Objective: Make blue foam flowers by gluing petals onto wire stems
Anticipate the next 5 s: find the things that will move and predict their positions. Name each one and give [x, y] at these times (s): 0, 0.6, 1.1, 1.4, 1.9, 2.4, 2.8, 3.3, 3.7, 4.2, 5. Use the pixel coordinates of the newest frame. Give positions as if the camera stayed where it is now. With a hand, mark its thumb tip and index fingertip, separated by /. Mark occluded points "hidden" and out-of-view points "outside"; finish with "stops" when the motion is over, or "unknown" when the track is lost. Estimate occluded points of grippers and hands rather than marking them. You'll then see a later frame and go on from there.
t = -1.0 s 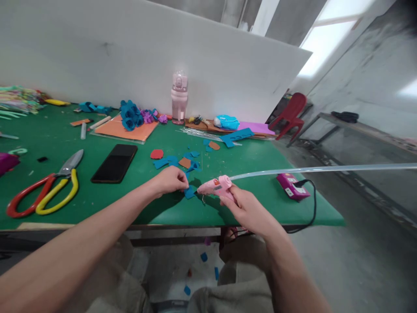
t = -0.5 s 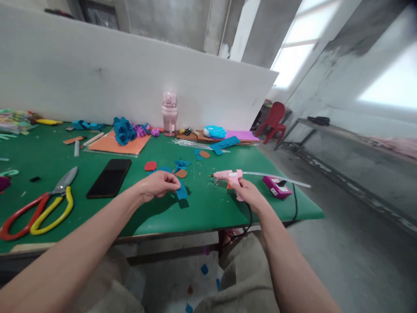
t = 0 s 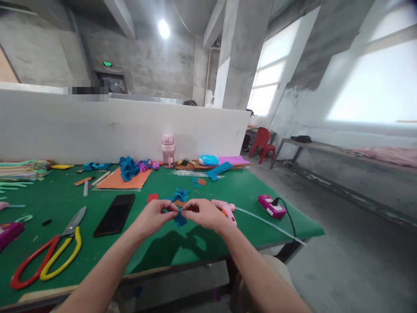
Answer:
blue foam flower on wire stem: [180, 195] [186, 193] [189, 207] [183, 204] [183, 206] [188, 201] stops
blue foam petal: [180, 218] [208, 191] [204, 188] [199, 191] [194, 193] [192, 195] [191, 196] [190, 201] stops
left hand: [180, 213]/[180, 216] [180, 203]/[181, 213] [184, 212]/[187, 216] [187, 212]/[187, 223] [185, 211]/[186, 219] [192, 213]/[190, 224] stops
right hand: [185, 214]/[182, 216] [211, 190]/[213, 192] [207, 188]/[208, 191] [203, 190]/[205, 194] [198, 193]/[200, 197] [196, 197]/[195, 201] [195, 199]/[194, 202] [194, 199]/[193, 201] [194, 199]/[195, 200] [193, 199]/[194, 201] [191, 199]/[190, 201]

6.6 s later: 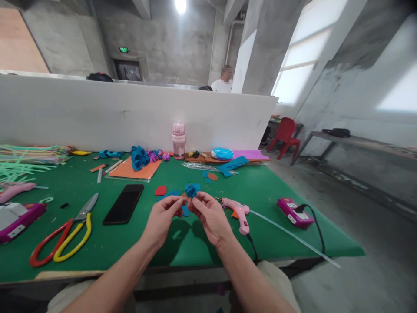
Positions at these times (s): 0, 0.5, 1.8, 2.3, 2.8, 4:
blue foam flower on wire stem: [191, 191] [186, 195] [184, 195] [185, 195] [186, 194] [180, 193]
right hand: [193, 199]/[194, 196] [188, 203]/[189, 199] [189, 201]/[190, 199] [189, 201]/[190, 198] [190, 200]/[192, 198] [243, 216]/[251, 220]

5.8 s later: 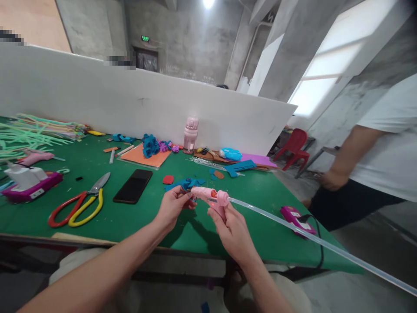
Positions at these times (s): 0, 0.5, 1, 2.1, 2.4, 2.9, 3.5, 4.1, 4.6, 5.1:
pink hot glue gun: [213, 197] [212, 197] [212, 197] [223, 194] [226, 193] [237, 192] [221, 196] stops

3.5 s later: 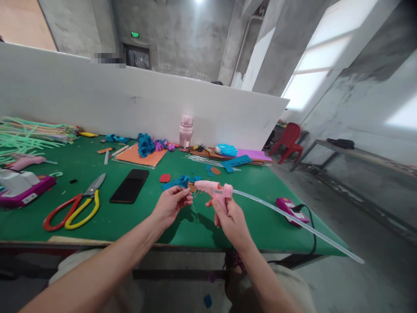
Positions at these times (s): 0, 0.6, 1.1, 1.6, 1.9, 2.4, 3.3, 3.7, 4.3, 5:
pink hot glue gun: [217, 190] [215, 190] [217, 190] [215, 191] [217, 190] [213, 191] [216, 189] [212, 191] [217, 190] [236, 200]
right hand: [214, 200]/[210, 201] [213, 201]/[208, 201] [214, 201]/[210, 198] [212, 202]/[208, 201] [214, 200]/[210, 197] [211, 202]/[208, 196] [212, 200]/[209, 197] [211, 201]/[208, 200] [215, 199]/[212, 195] [237, 198]/[241, 206]

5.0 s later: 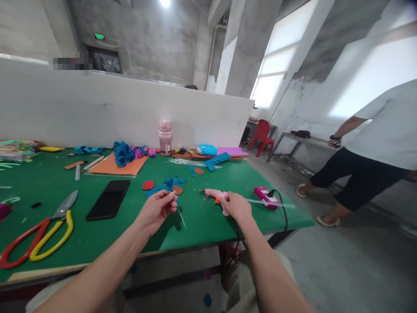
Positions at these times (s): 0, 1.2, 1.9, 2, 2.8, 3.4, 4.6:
blue foam flower on wire stem: [169, 184] [175, 187] [181, 190] [180, 190] [179, 198] [193, 194] [180, 204]
left hand: [176, 194]/[174, 195] [184, 197]/[181, 194] [189, 203]/[187, 200] [188, 201]/[185, 200] [186, 212]/[185, 213] [179, 206]/[178, 205] [174, 204]/[175, 205]
right hand: [220, 194]/[225, 201] [183, 198]/[178, 188] [184, 195]/[182, 198] [185, 193]/[182, 196] [185, 208]/[182, 207] [195, 202]/[195, 202] [183, 211]/[184, 212]

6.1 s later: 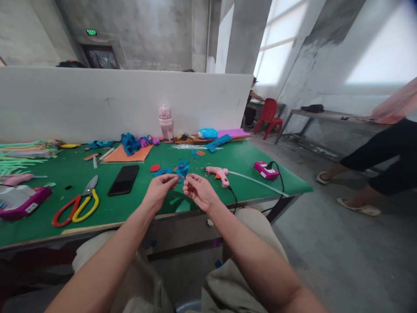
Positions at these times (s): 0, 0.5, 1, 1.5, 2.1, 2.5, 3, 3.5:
blue foam flower on wire stem: [182, 171] [181, 173] [181, 172] [179, 174] [179, 173] [179, 173] [182, 169] [171, 172]

